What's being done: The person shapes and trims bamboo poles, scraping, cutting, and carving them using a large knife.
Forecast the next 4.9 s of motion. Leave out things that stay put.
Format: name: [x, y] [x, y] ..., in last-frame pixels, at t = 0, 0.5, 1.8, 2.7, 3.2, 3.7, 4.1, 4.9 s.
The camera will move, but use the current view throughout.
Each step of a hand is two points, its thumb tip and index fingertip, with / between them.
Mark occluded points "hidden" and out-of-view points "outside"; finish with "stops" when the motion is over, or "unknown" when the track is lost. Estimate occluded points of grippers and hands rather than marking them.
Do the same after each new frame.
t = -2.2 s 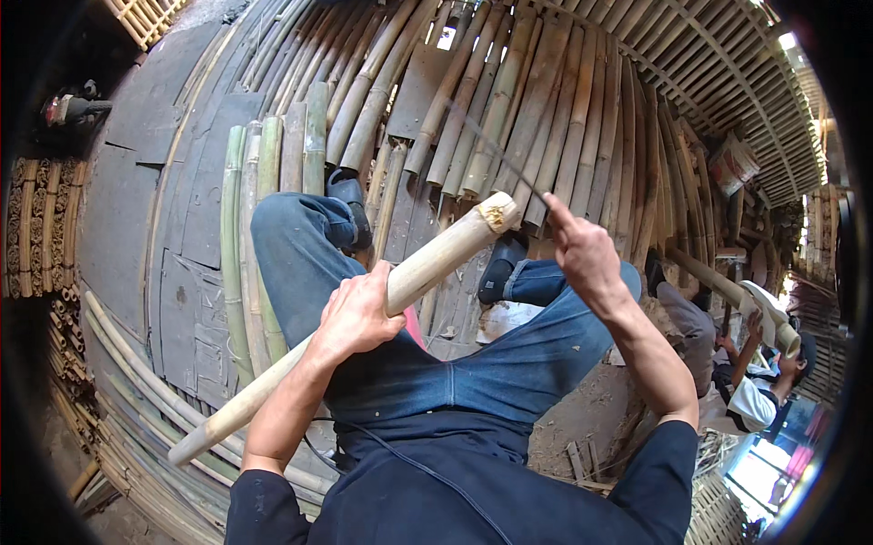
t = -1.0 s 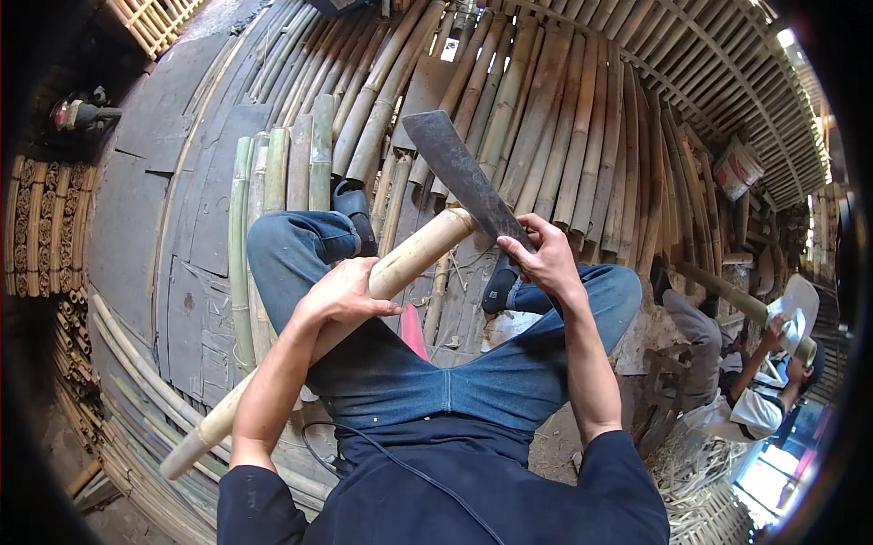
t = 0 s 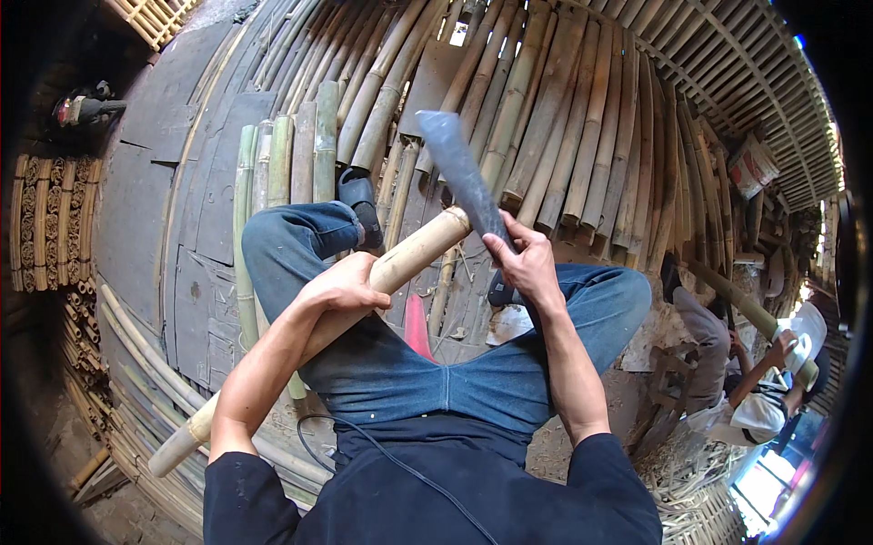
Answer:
large knife: [471, 191] [485, 180] [472, 201] [481, 263] [422, 219] [447, 220] [510, 181] [478, 253]
pale bamboo pole: [341, 311] [344, 306] [335, 320] [298, 321] [328, 316] [333, 328] [334, 310] [259, 222]
left hand: [387, 307]/[381, 284] [389, 302]/[383, 280] [397, 313]/[384, 288] [396, 276]/[380, 244] [395, 272]/[382, 243] [404, 292]/[400, 265] [394, 277]/[380, 238] [293, 180]/[268, 150]
right hand: [488, 237]/[499, 211] [485, 228]/[501, 201] [482, 253]/[496, 222] [476, 306]/[489, 267] [464, 263]/[487, 259] [499, 255]/[524, 254] [543, 224]/[549, 251] [496, 274]/[514, 283]

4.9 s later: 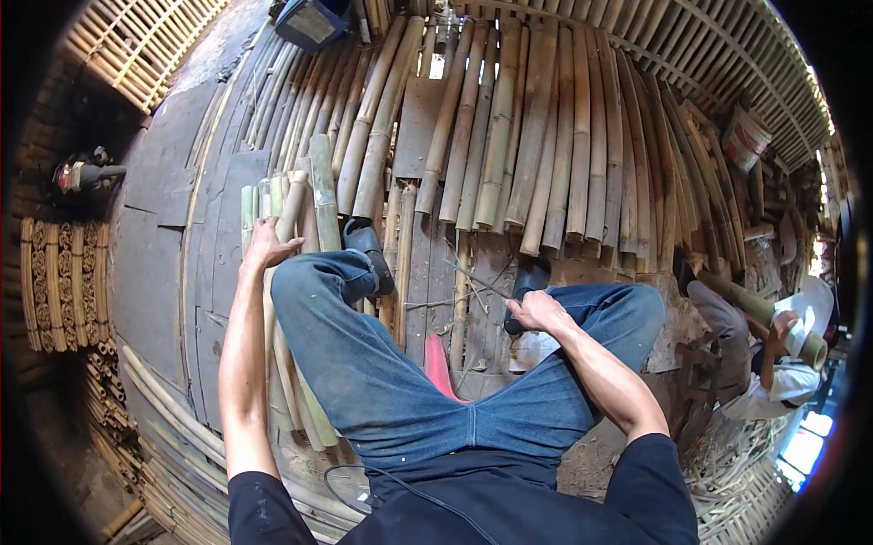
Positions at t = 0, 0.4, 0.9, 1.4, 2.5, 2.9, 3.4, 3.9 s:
large knife: [488, 287] [496, 310] [484, 297] [499, 281] [508, 306] [500, 298] [512, 307] [490, 306]
pale bamboo pole: [273, 279] [239, 253] [180, 242] stops
tan bamboo pole: [445, 116] [445, 116] [441, 119] [404, 108] [82, 331] [120, 272] [124, 311] [97, 345]
left hand: [298, 241]/[269, 214] [376, 200]/[365, 180] [434, 221]/[409, 212] [378, 180]/[368, 185] [88, 438]/[69, 423] [124, 258]/[116, 269] [84, 318]/[77, 319] [83, 348]/[68, 345]
right hand: [508, 306]/[528, 310] [521, 333]/[523, 332] [515, 338]/[531, 316] [519, 312]/[526, 308] [526, 326]/[541, 317] [521, 319]/[537, 316] [536, 328]/[538, 324] [514, 328]/[523, 323]

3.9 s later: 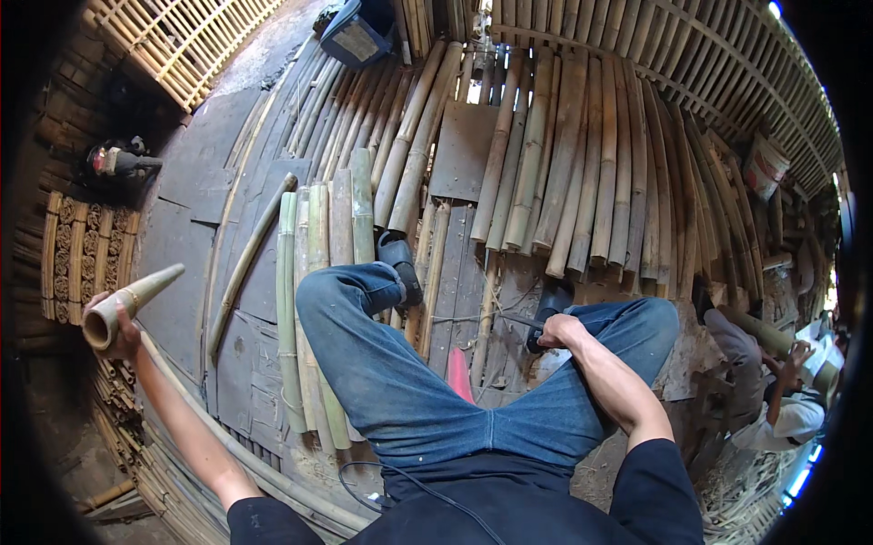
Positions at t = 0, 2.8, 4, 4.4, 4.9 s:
large knife: [525, 322] [531, 313] [452, 273] [449, 247] [495, 297]
tan bamboo pole: [136, 296] [371, 268] [346, 211] [338, 228] [340, 249]
left hand: [118, 298]/[103, 292] [170, 220]/[176, 202] [189, 117]/[186, 128] [169, 156]/[170, 151] [152, 202]/[167, 192]
right hand: [546, 346]/[555, 342] [549, 332]/[553, 330] [460, 296]/[465, 309] [470, 293]/[469, 307] [490, 307]/[485, 334]

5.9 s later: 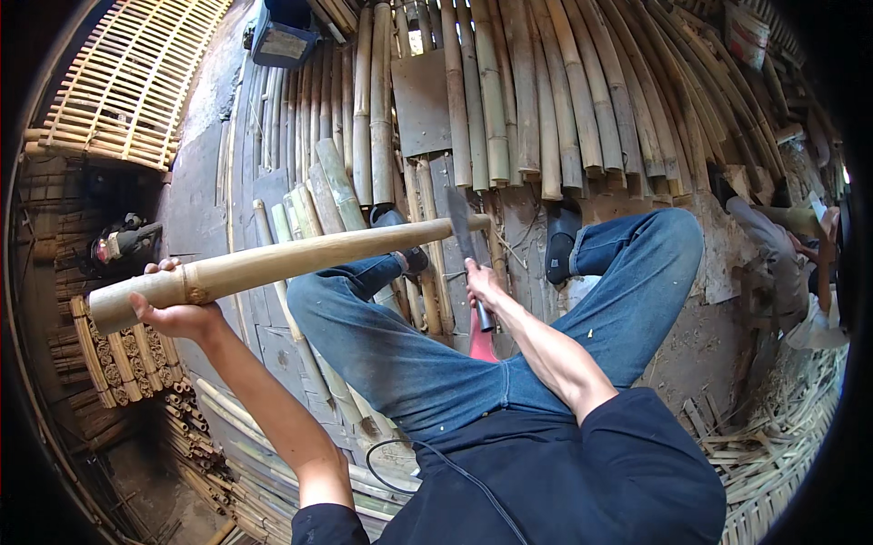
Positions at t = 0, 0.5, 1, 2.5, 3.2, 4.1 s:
large knife: [464, 238] [465, 238] [440, 241] [437, 232] [450, 259] [469, 233]
tan bamboo pole: [286, 260] [284, 259] [270, 267] [276, 273] [282, 294] [278, 314]
left hand: [134, 291]/[154, 264] [129, 302]/[138, 270] [135, 292]/[129, 268] [153, 306]/[147, 256] [245, 290]/[233, 276] [251, 319]/[234, 298]
right hand: [475, 256]/[472, 278] [474, 258]/[475, 286] [462, 263]/[462, 289] [448, 254]/[458, 274] [460, 290]/[465, 293] [465, 268]/[471, 274]

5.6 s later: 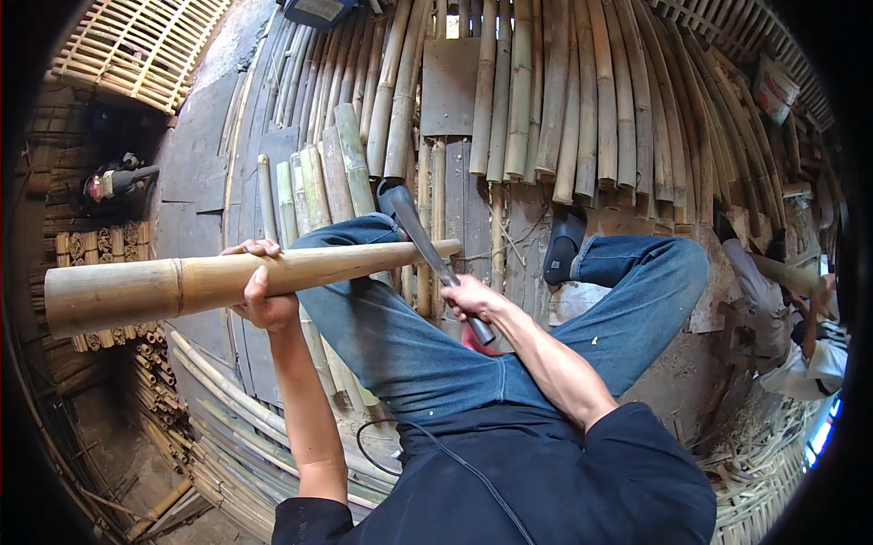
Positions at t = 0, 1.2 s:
large knife: [426, 249] [517, 189]
tan bamboo pole: [273, 274] [265, 296]
left hand: [262, 275]/[242, 239] [169, 394]/[166, 376]
right hand: [446, 289]/[450, 290] [530, 252]/[541, 239]

